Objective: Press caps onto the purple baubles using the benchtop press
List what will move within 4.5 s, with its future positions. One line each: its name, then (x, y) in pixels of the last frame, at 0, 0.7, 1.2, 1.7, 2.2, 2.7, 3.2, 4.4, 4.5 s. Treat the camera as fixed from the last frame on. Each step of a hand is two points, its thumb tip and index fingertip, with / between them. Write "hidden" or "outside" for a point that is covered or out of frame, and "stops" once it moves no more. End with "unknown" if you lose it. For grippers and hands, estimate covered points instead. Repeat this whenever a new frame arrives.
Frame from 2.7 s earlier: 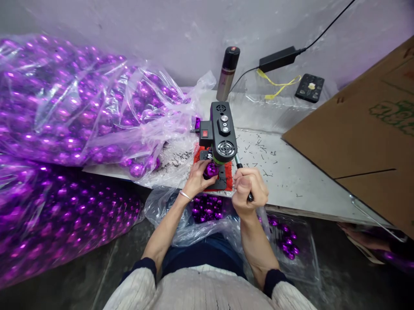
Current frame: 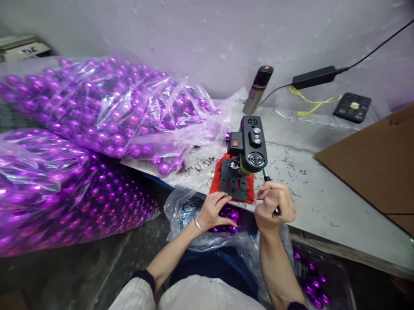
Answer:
shiny purple bauble: hidden (194, 163) (218, 177) (218, 176) (221, 174) (216, 172) (227, 170) stops
left hand: (234, 220)/(229, 195) (199, 167)/(190, 155) (218, 175)/(217, 167) (220, 175)/(216, 169) (223, 174)/(217, 167) (218, 173)/(211, 164) (230, 173)/(222, 165) stops

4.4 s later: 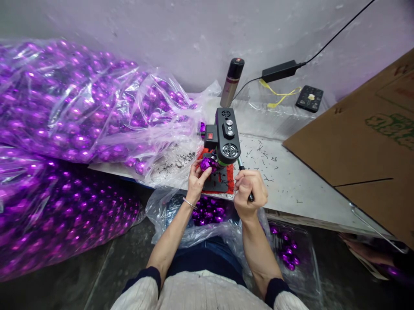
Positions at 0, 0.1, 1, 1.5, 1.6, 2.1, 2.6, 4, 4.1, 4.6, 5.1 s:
shiny purple bauble: (208, 165) (208, 165) (209, 164) (209, 166) (209, 166) (209, 166) (209, 167) (196, 176) (203, 173) (214, 172) (215, 172)
left hand: (211, 168)/(203, 161) (211, 168)/(203, 161) (212, 167)/(203, 160) (212, 168)/(204, 161) (212, 168)/(204, 161) (213, 169)/(204, 161) (213, 169)/(204, 162) (200, 177)/(192, 165) (207, 177)/(198, 164) (218, 180)/(211, 164) (219, 181)/(212, 164)

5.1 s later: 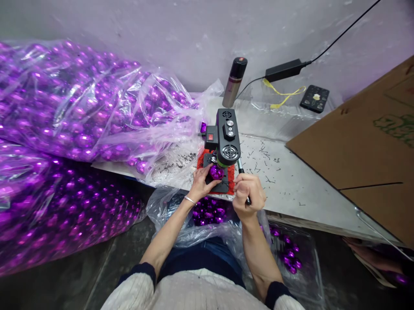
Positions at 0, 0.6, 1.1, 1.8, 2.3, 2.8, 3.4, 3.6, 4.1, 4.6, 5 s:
shiny purple bauble: (216, 172) (217, 173) (217, 173) (213, 187) hidden hidden hidden hidden hidden hidden hidden
shiny purple bauble: hidden hidden hidden hidden hidden (188, 153) (208, 172) (213, 173) (216, 172) stops
left hand: (220, 181)/(213, 164) (221, 181)/(214, 165) (221, 181)/(214, 165) (218, 199)/(210, 178) (190, 152)/(191, 152) (193, 151)/(192, 150) (212, 176)/(206, 163) (216, 180)/(211, 164) (220, 180)/(216, 165) stops
right hand: (239, 184)/(233, 189) (236, 189)/(229, 192) (237, 193)/(228, 194) (244, 179)/(236, 189) (243, 181)/(235, 191) (240, 182)/(234, 191) (244, 176)/(236, 187) (243, 177)/(236, 188) (242, 179)/(235, 188) (240, 184)/(234, 190) (238, 193)/(229, 195)

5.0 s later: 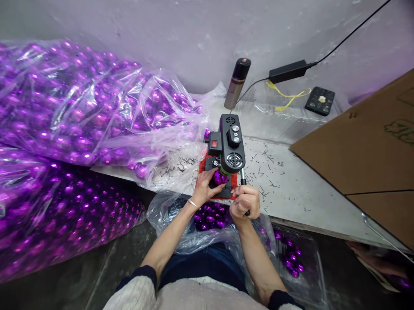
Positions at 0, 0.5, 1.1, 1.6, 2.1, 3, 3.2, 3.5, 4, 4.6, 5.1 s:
black-handled press lever: (244, 189) (243, 188) (253, 183) (250, 186) (251, 186) (255, 184) (254, 184) (254, 184) (251, 188) (244, 189) (243, 189)
shiny purple bauble: (219, 177) (219, 177) (218, 187) hidden hidden hidden hidden hidden hidden hidden hidden
shiny purple bauble: hidden hidden hidden hidden (192, 160) (216, 175) (219, 174) stops
left hand: (224, 185)/(220, 169) (224, 185)/(219, 169) (222, 196)/(217, 178) (184, 149)/(184, 151) (193, 157)/(192, 155) (221, 182)/(212, 167) (224, 183)/(216, 167) stops
right hand: (243, 200)/(234, 202) (244, 202)/(233, 201) (252, 184)/(243, 195) (248, 189)/(239, 198) (251, 186)/(241, 197) (253, 182)/(245, 195) (253, 184)/(243, 193) (252, 184)/(243, 196) (248, 191)/(239, 197) (243, 200)/(233, 202) (243, 200)/(233, 201)

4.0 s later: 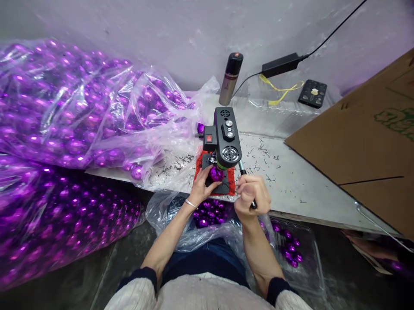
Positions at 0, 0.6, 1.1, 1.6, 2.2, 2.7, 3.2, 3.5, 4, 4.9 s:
shiny purple bauble: hidden hidden hidden hidden hidden hidden (194, 173) (197, 174) (210, 175) (216, 176)
left hand: (221, 182)/(214, 167) (223, 183)/(214, 167) (221, 182)/(214, 167) (219, 183)/(213, 166) (192, 151)/(193, 150) unknown
right hand: (244, 186)/(235, 192) (239, 195)/(230, 197) (240, 195)/(230, 196) (250, 176)/(239, 188) (242, 183)/(235, 194) (242, 183)/(234, 194) (248, 177)/(238, 189) (250, 173)/(239, 187) (247, 177)/(239, 190) (239, 190)/(231, 195)

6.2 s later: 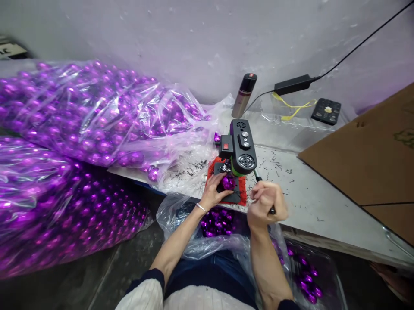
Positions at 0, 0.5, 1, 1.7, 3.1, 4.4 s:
black-handled press lever: (263, 189) (261, 189) (260, 189) (261, 188) (263, 186) (253, 191)
shiny purple bauble: (228, 182) (232, 241) hidden hidden hidden hidden
shiny purple bauble: hidden hidden (192, 157) (213, 182) (214, 176) (228, 183)
left hand: (233, 192)/(227, 173) (208, 176)/(201, 162) (200, 158)/(196, 153) (219, 187)/(210, 175) (216, 179)/(211, 170) (232, 191)/(226, 175)
right hand: (263, 190)/(251, 199) (260, 190)/(250, 200) (259, 190)/(250, 201) (261, 188)/(251, 199) (263, 186)/(254, 199) (252, 201)/(243, 204)

